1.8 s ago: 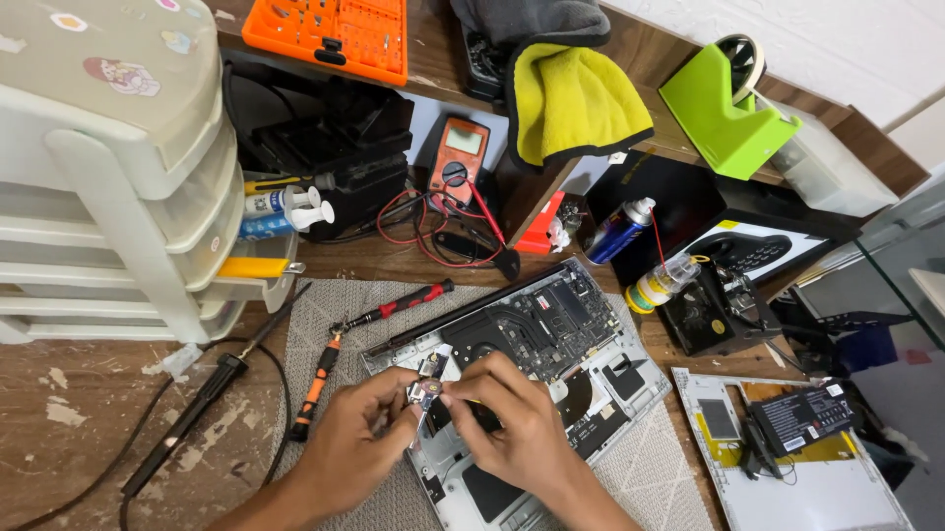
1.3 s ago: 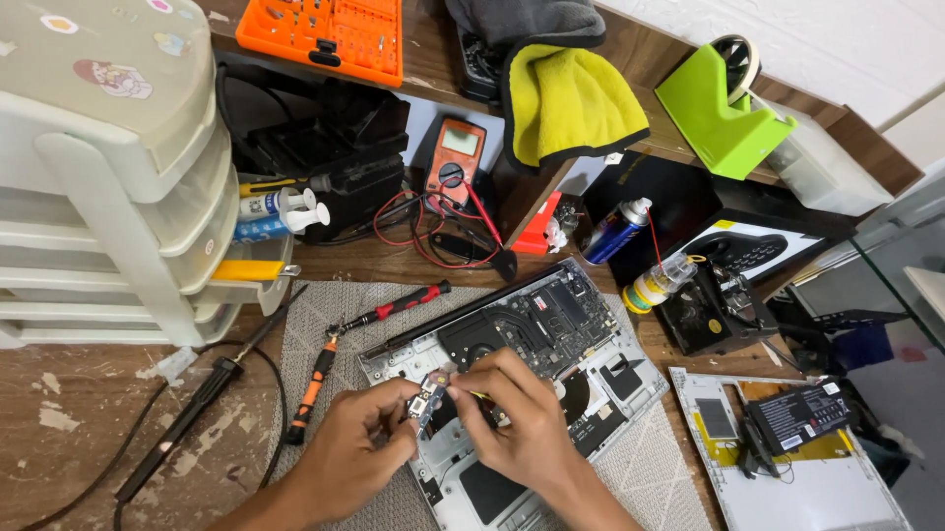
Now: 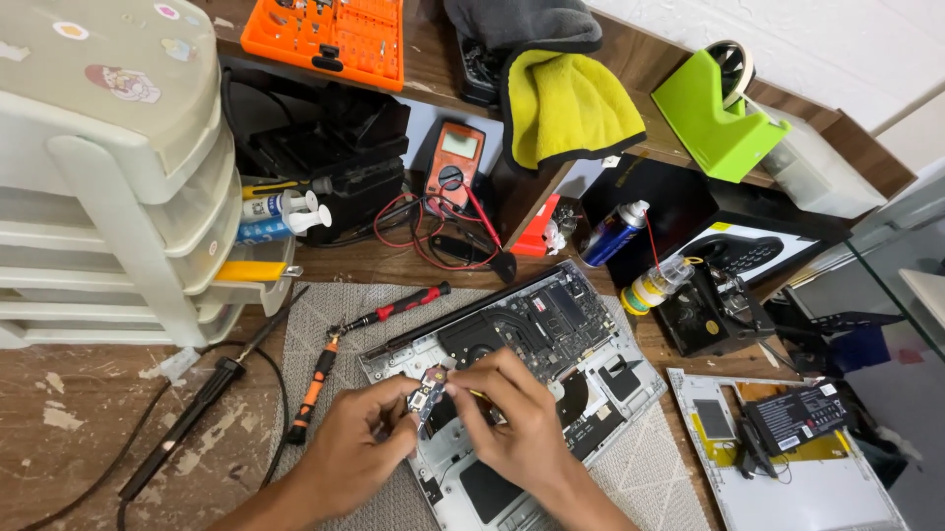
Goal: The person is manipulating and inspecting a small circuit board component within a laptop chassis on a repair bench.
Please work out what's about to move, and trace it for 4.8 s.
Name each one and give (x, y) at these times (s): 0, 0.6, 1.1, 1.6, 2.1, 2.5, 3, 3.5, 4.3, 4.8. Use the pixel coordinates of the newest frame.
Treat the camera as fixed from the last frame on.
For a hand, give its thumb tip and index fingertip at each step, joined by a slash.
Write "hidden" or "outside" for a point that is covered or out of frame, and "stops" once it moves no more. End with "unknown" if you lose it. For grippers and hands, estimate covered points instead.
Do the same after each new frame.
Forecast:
small circuit board with ports: (424, 398) (424, 389) (424, 394) (431, 387) (428, 377) (423, 368) (424, 369) (400, 361) (380, 397) (378, 396)
yellow-handled small brush: (480, 394) (476, 386) (471, 392) (464, 406) (464, 407) (469, 400) stops
left hand: (416, 424)/(433, 426) (420, 408)/(441, 379) (411, 421)/(439, 387) (426, 432)/(435, 373) (429, 427)/(420, 367) (414, 423)/(421, 367) (422, 424)/(427, 380) (418, 402)/(382, 342) (433, 414)/(423, 388) (433, 415)/(419, 388)
right hand: (449, 387)/(447, 380) (456, 382)/(453, 375) (446, 393)/(444, 386) (439, 409)/(436, 407) (434, 413)/(434, 406) (442, 401)/(438, 398) (443, 393)/(443, 393) (444, 394)/(442, 391) (442, 396)/(445, 387) (453, 398)/(456, 392)

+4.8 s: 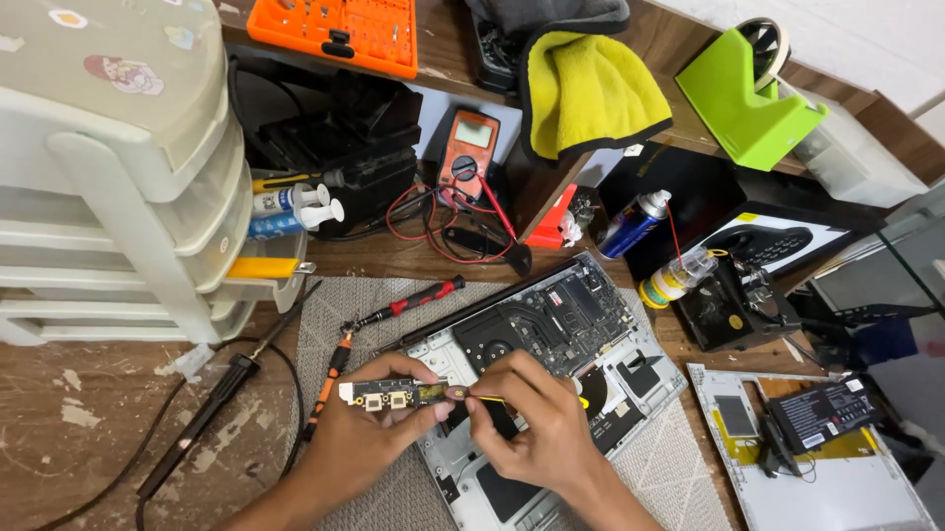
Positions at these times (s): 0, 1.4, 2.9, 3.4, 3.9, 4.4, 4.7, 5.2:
right hand: (470, 397)/(473, 392) (476, 387)/(472, 382) (461, 403)/(459, 394) (466, 395)/(467, 389) (453, 400)/(455, 387) (457, 402)/(454, 393) (446, 405)/(448, 392) (453, 401)/(459, 392)

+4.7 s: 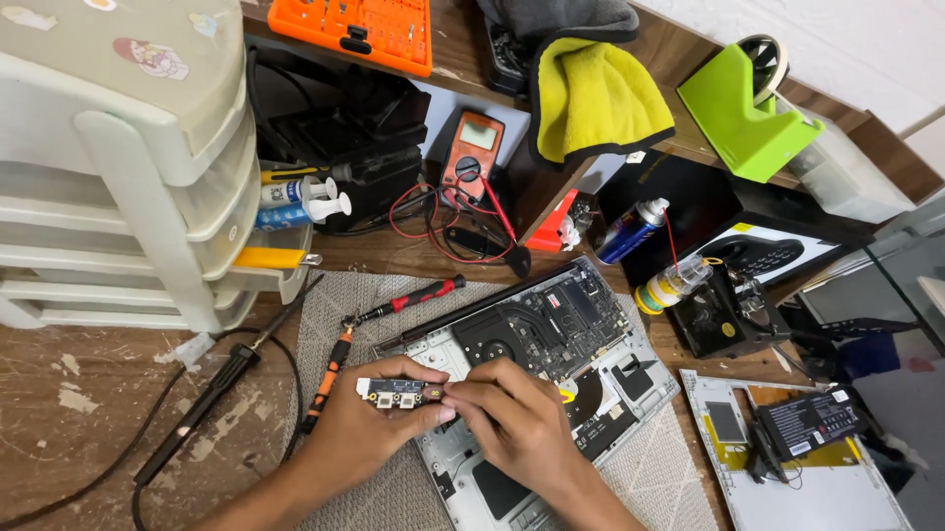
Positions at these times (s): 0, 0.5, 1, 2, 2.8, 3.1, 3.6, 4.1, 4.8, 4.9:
yellow-handled small brush: (481, 395) (486, 395) (487, 391) (499, 384) (504, 380) (492, 389) (486, 390) (483, 392) (482, 394) (480, 399)
right hand: (446, 400)/(448, 387) (453, 396)/(459, 387) (447, 397)/(453, 386) (460, 379)/(469, 374) (468, 374)/(477, 371) (460, 389)/(467, 382) (452, 386)/(463, 382) (449, 394)/(453, 386) (447, 395)/(453, 386) (443, 402)/(446, 392)

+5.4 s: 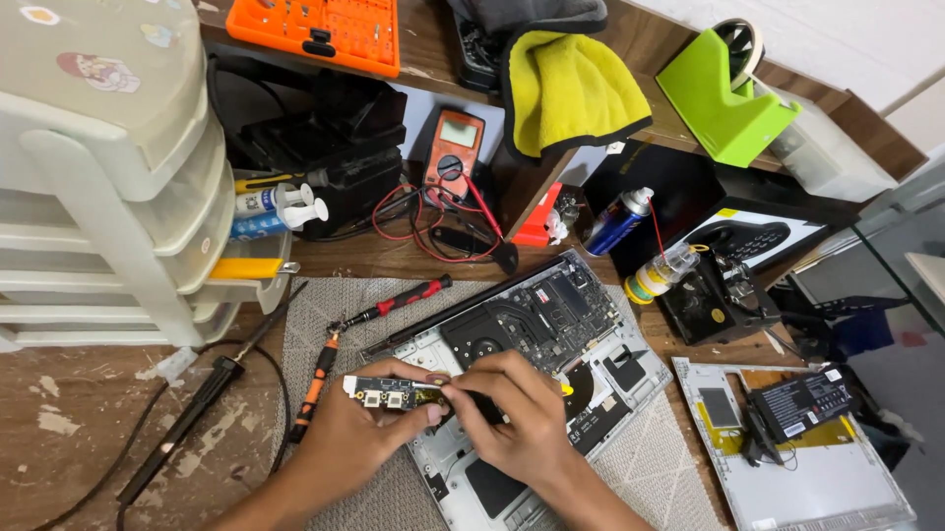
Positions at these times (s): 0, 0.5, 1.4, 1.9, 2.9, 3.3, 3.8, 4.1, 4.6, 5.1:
small circuit board with ports: (390, 392) (389, 393) (388, 394) (389, 399) (380, 382) (384, 378) (384, 376) (384, 374) (396, 391) (399, 383)
yellow-handled small brush: (480, 386) (470, 392) (471, 394) (464, 399) (465, 387) (472, 375) (473, 376) (471, 384) stops
left hand: (442, 415)/(441, 390) (439, 419)/(435, 388) (440, 418)/(436, 389) (442, 418)/(439, 394) (425, 401)/(421, 378) (426, 397)/(414, 376) (425, 396)/(415, 376) (427, 398)/(418, 377) (435, 415)/(421, 392) (436, 411)/(424, 386)
right hand: (445, 387)/(455, 385) (427, 402)/(436, 392) (427, 402)/(437, 394) (437, 404)/(434, 393) (449, 387)/(441, 375) (462, 376)/(453, 361) (464, 378)/(456, 365) (451, 386)/(446, 375) (441, 396)/(435, 383) (444, 390)/(441, 374)

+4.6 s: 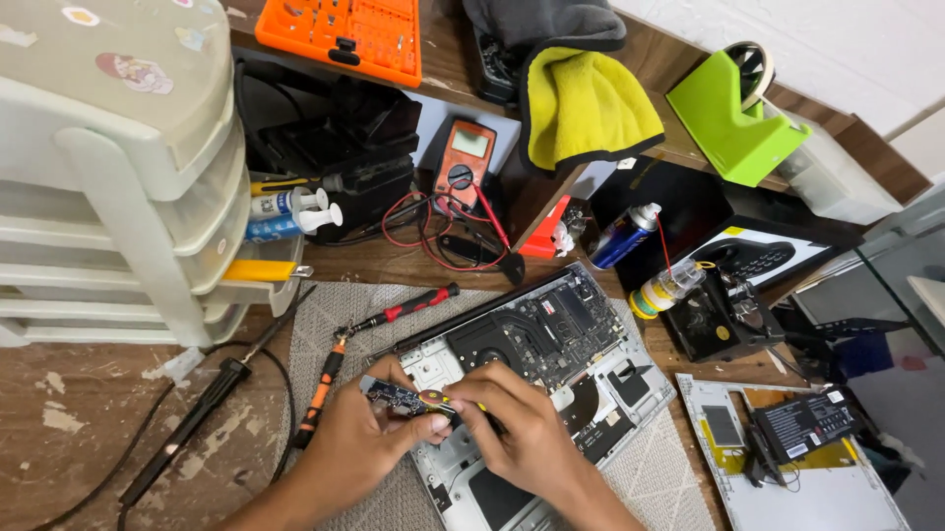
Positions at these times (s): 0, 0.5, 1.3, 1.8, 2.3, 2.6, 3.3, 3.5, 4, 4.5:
small circuit board with ports: (403, 398) (406, 391) (430, 389) (425, 407) (423, 413) (425, 412) (438, 401) (439, 400) (436, 381) (436, 383)
yellow-handled small brush: (478, 406) (481, 399) (479, 392) (498, 386) (495, 384) (502, 382) (487, 390) (489, 386) (482, 405) (480, 390)
left hand: (442, 424)/(429, 400) (442, 420)/(431, 394) (425, 404)/(436, 423) (414, 408)/(449, 410) (414, 416)/(443, 433) (416, 418)/(450, 416) (443, 408)/(460, 392) (440, 410)/(457, 387) (448, 421)/(439, 430) (439, 406)/(455, 403)
right hand: (451, 405)/(444, 392) (454, 399)/(451, 383) (453, 400)/(452, 388) (465, 384)/(476, 376) (447, 409)/(467, 397) (454, 402)/(469, 388) (451, 397)/(461, 388) (453, 398)/(461, 387) (453, 407)/(457, 399) (443, 404)/(453, 395)

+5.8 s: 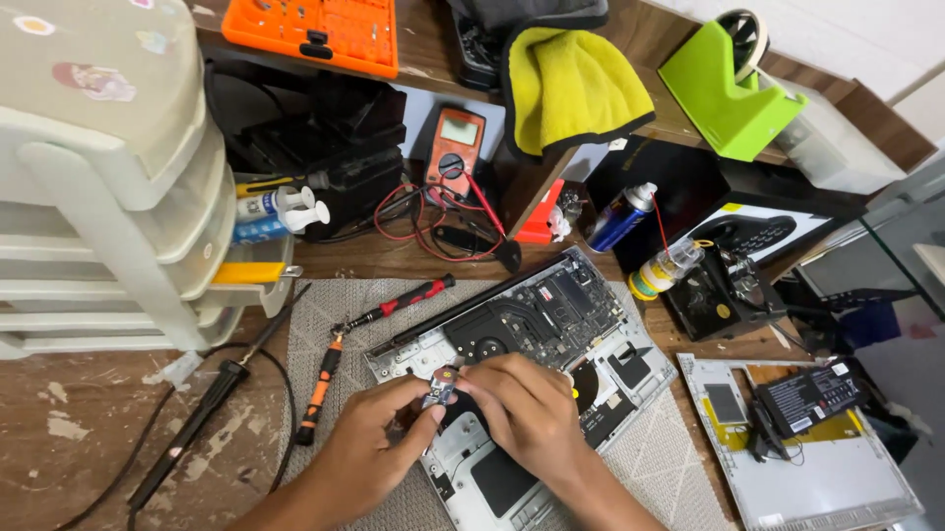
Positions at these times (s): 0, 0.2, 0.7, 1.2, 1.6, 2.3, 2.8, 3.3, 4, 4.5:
small circuit board with ports: (439, 392) (439, 393) (439, 392) (437, 383) (437, 387) (427, 372) (428, 373) (429, 372) (433, 385) (426, 404)
yellow-handled small brush: (489, 383) (493, 389) (495, 389) (497, 378) (497, 375) (477, 393) (475, 399) (477, 391) (474, 398) (481, 386)
left hand: (442, 410)/(450, 419) (444, 412)/(456, 420) (441, 408)/(458, 405) (436, 401)/(456, 402) (442, 409)/(458, 401) (446, 424)/(435, 420) (447, 431)/(433, 426) (440, 412)/(429, 423) (433, 418)/(431, 433) (426, 408)/(451, 402)
right hand: (460, 385)/(464, 377) (472, 389)/(468, 381) (466, 388)/(472, 383) (465, 370)/(473, 367) (467, 368)/(476, 364) (449, 395)/(449, 389) (442, 408)/(446, 398) (436, 405)/(449, 395) (435, 412)/(445, 400) (445, 394)/(453, 387)

